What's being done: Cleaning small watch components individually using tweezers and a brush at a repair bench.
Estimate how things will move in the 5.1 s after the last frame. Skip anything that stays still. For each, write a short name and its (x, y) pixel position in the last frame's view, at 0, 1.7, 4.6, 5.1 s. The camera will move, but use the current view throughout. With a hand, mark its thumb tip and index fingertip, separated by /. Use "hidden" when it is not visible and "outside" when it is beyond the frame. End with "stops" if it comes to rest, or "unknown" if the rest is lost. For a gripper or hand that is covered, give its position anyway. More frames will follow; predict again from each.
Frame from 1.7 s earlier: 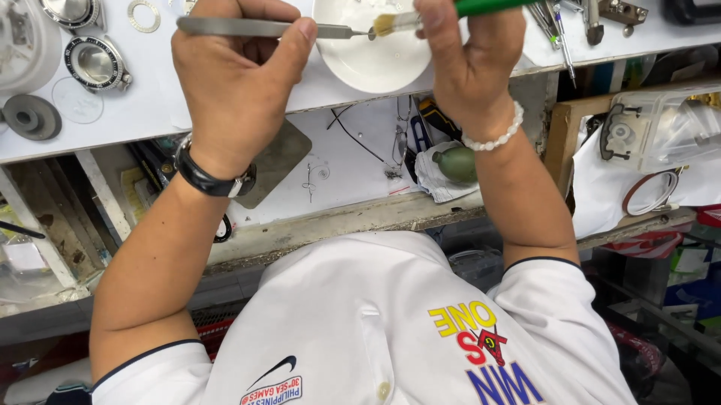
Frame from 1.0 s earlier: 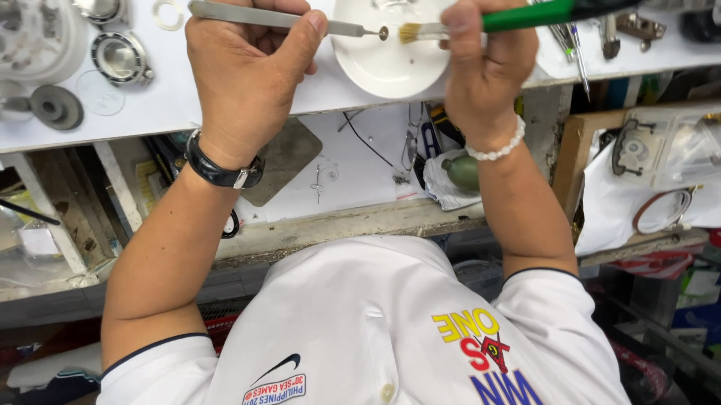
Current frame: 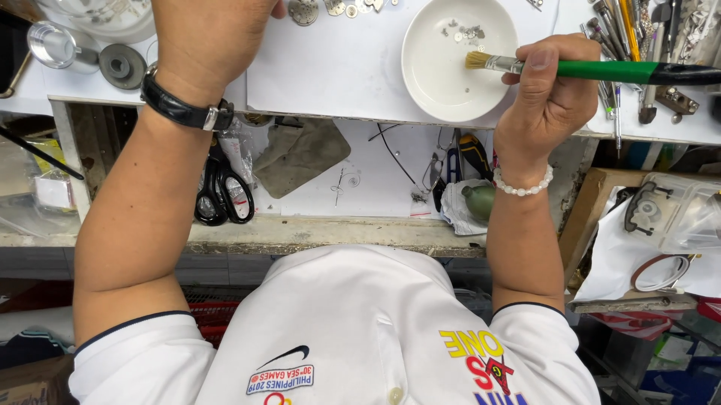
metal tweezers: hidden outside (403, 102) (413, 142)
green-handled brush: (603, 71) (614, 87) hidden hidden
tiny metal watch part: hidden hidden (472, 90) (482, 106)
left hand: (242, 14)/(220, 50) outside/(307, 28) (424, 96)/(423, 95) (426, 137)/(431, 135)
right hand: (551, 52)/(529, 56) (580, 66)/(550, 61) unknown

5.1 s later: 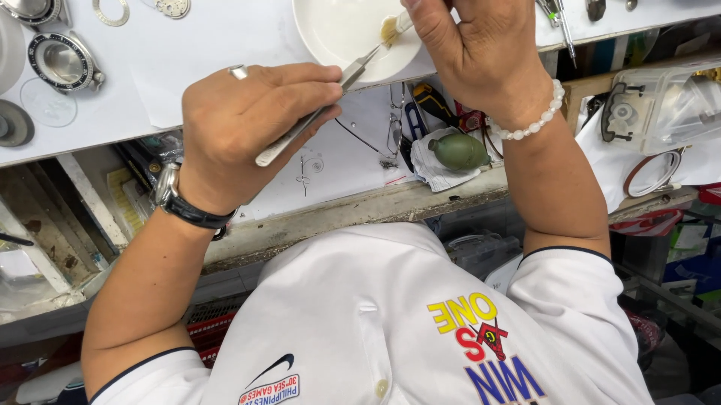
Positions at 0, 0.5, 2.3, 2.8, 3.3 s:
metal tweezers: (319, 109) (291, 64) hidden hidden (273, 41)
tiny metal watch part: (382, 45) (370, 31) hidden hidden hidden
left hand: (334, 99)/(335, 96) (323, 55)/(309, 49) unknown

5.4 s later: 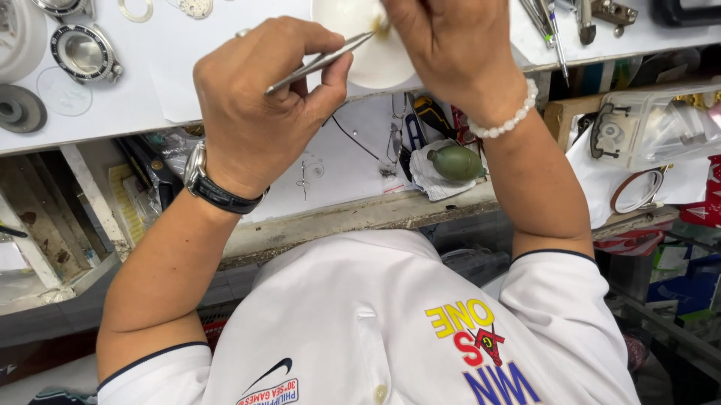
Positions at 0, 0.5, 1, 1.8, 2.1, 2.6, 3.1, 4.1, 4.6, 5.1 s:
metal tweezers: (320, 62) (319, 55) (303, 64) (108, 25) (116, 9) (110, 11) (287, 47) (310, 55) (303, 60) (301, 64)
green-handled brush: hidden hidden hidden outside outside outside (526, 3) outside outside outside
tiny metal watch part: hidden hidden hidden hidden hidden hidden hidden (391, 19) (376, 25) (366, 31)
left hand: (340, 39)/(334, 46) (342, 38)/(335, 45) (323, 45)/(315, 46) outside/(124, 6) outside/(113, 16) outside (311, 44)/(293, 24) (334, 51)/(325, 38) (327, 53)/(318, 45) (326, 55)/(314, 47)

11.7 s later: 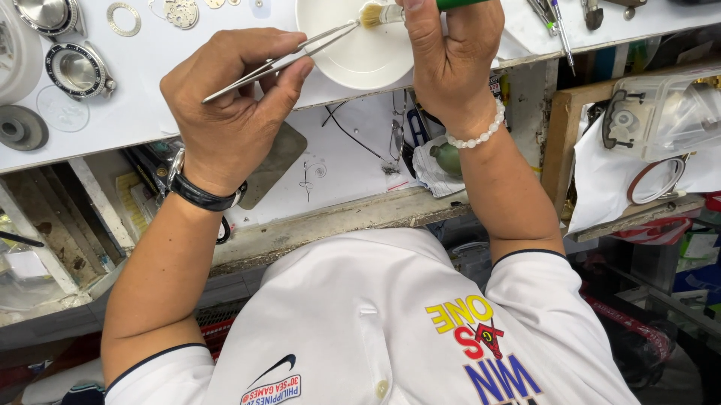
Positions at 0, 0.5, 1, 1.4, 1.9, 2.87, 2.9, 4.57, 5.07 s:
metal tweezers: (282, 62) (283, 64) (279, 67) (281, 71) (266, 80) (163, 25) (161, 33) (273, 68) (279, 71)
tiny metal watch part: (359, 23) (358, 22) (346, 25) (337, 30) (326, 20) hidden hidden hidden hidden
left hand: (307, 56)/(292, 42) (304, 55)/(294, 47) (303, 55)/(291, 47) (303, 63)/(290, 55) (288, 73)/(266, 61) (188, 4)/outside (192, 8)/outside (295, 59)/(284, 50) (302, 62)/(291, 54)

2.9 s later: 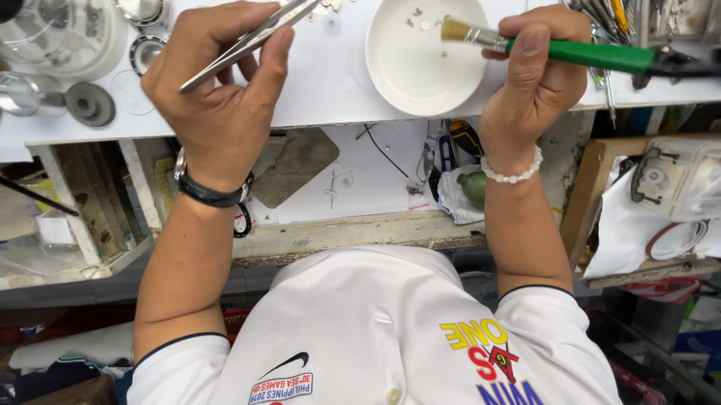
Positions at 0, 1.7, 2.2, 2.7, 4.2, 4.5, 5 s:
metal tweezers: (250, 43) (339, 85) (344, 89) (340, 91) (136, 73) (154, 67) (233, 85)
green-handled brush: (581, 53) hidden hidden (461, 23) (558, 45) (561, 47) (566, 44)
left hand: (283, 25)/(268, 15) (361, 80)/(353, 71) (367, 83)/(358, 75) (362, 83)/(354, 78) (166, 48)/(149, 46) (181, 42)/(169, 47) (267, 66)/(244, 53)

